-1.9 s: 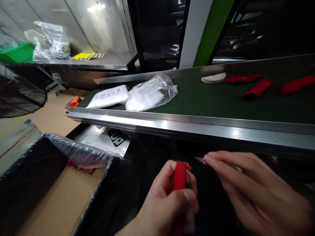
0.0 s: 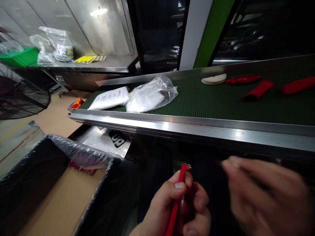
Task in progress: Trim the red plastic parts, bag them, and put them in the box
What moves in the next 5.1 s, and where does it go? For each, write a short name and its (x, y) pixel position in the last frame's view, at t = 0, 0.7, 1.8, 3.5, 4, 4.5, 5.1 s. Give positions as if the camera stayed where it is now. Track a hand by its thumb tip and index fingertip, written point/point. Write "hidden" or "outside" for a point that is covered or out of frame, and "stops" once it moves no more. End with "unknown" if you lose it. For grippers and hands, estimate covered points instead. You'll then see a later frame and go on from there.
red plastic handle part: (178, 200) (204, 95) (197, 104) stops
red plastic handle part: (258, 90) (258, 90) (186, 178) (176, 200) (172, 182) (170, 186) (174, 199)
cream-handled craft knife: (261, 138) (295, 104) (232, 149) (209, 191) (212, 189) (215, 186) (214, 178)
left hand: (181, 183)/(188, 189) (201, 102)/(207, 94) (191, 152)/(202, 156) (167, 166)/(179, 171) (162, 153)/(175, 160) (172, 165)/(172, 161) (187, 188)/(181, 182)
right hand: (230, 181)/(227, 167) (286, 104)/(277, 97) (222, 159)/(216, 139) (209, 203)/(185, 188) unknown

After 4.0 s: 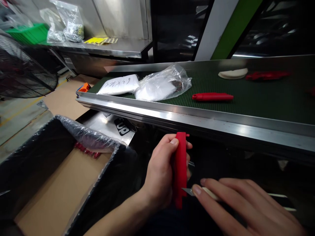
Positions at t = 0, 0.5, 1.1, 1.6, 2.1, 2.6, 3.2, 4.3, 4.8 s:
red plastic handle part: (181, 169) (178, 172) (182, 184) (182, 188) (183, 189) (197, 192) (181, 193) (182, 193) (186, 201)
cream-handled craft knife: (227, 177) (231, 175) (230, 167) (234, 170) (232, 171) (234, 163) (237, 170) (237, 168) (234, 171)
left hand: (176, 139)/(189, 146) (187, 150)/(185, 148) (203, 173)/(194, 168) (203, 176)/(202, 175) (203, 178)/(206, 178) (211, 207)/(207, 197) (199, 180)/(210, 184) (194, 170)/(216, 192) (199, 181)/(217, 202)

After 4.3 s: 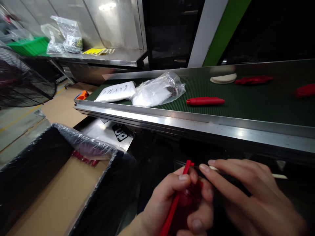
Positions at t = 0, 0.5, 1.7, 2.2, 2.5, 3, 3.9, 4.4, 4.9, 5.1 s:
red plastic handle part: (179, 199) (183, 207) (158, 160) (150, 159) (146, 149) (153, 176) (185, 171) (169, 184) (167, 181) (172, 171)
cream-handled craft knife: (229, 171) (226, 174) hidden (238, 106) stops
small clear plastic bag: hidden hidden hidden (159, 91) (154, 139) (167, 162) (179, 171) (166, 178) (164, 175) (167, 167)
left hand: (188, 174)/(209, 196) (193, 186)/(211, 206) (162, 152)/(163, 156) (155, 150)/(158, 156) (158, 146)/(153, 145) (161, 159)/(158, 162) (169, 166)/(165, 164) (162, 174)/(161, 171) (159, 173)/(161, 176) (160, 172)/(162, 174)
right hand: (226, 190)/(205, 173) (215, 177)/(209, 160) (178, 92)/(177, 94) (160, 95)/(164, 99) (154, 140)/(160, 145) (174, 157)/(177, 164) (204, 194)/(197, 187) (186, 198)/(175, 197) (181, 195)/(173, 193) (184, 186)/(181, 183)

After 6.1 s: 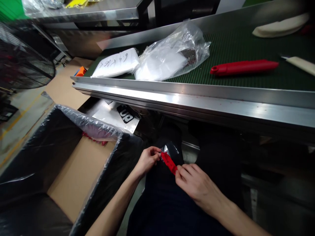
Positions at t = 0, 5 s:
red plastic handle part: (244, 68) (167, 158)
left hand: (162, 152)/(161, 153) (160, 164)/(157, 151)
right hand: (186, 178)/(176, 175) (178, 59)/(181, 71)

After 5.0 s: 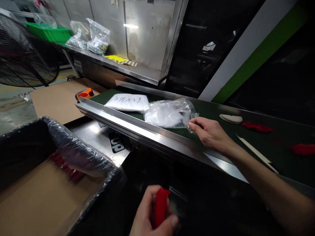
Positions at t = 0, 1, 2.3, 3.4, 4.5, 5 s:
red plastic handle part: (160, 208) (201, 208) (178, 202) (169, 191) (155, 206) (161, 204)
small clear plastic bag: (188, 123) (199, 193) (173, 194) (167, 189) (155, 199) (160, 196)
left hand: (180, 215)/(168, 198) (190, 217)/(187, 187) (166, 188)/(164, 187) (161, 195)/(161, 195) (150, 195)/(150, 197) (151, 197)/(154, 200)
right hand: (189, 124)/(188, 130) (217, 212)/(213, 212) (192, 226)/(184, 214) (182, 211)/(180, 203) (167, 224)/(159, 218) (168, 224)/(168, 219)

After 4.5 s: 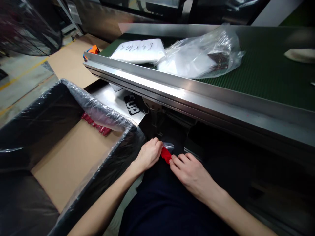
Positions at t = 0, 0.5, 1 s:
red plastic handle part: (166, 155) (173, 154) (184, 160)
small clear plastic bag: (167, 150) (172, 148) (188, 161)
left hand: (162, 147)/(162, 149) (163, 148)/(166, 151) (180, 155)/(182, 159)
right hand: (177, 167)/(170, 163) (179, 167)/(178, 164) (197, 171)/(186, 164)

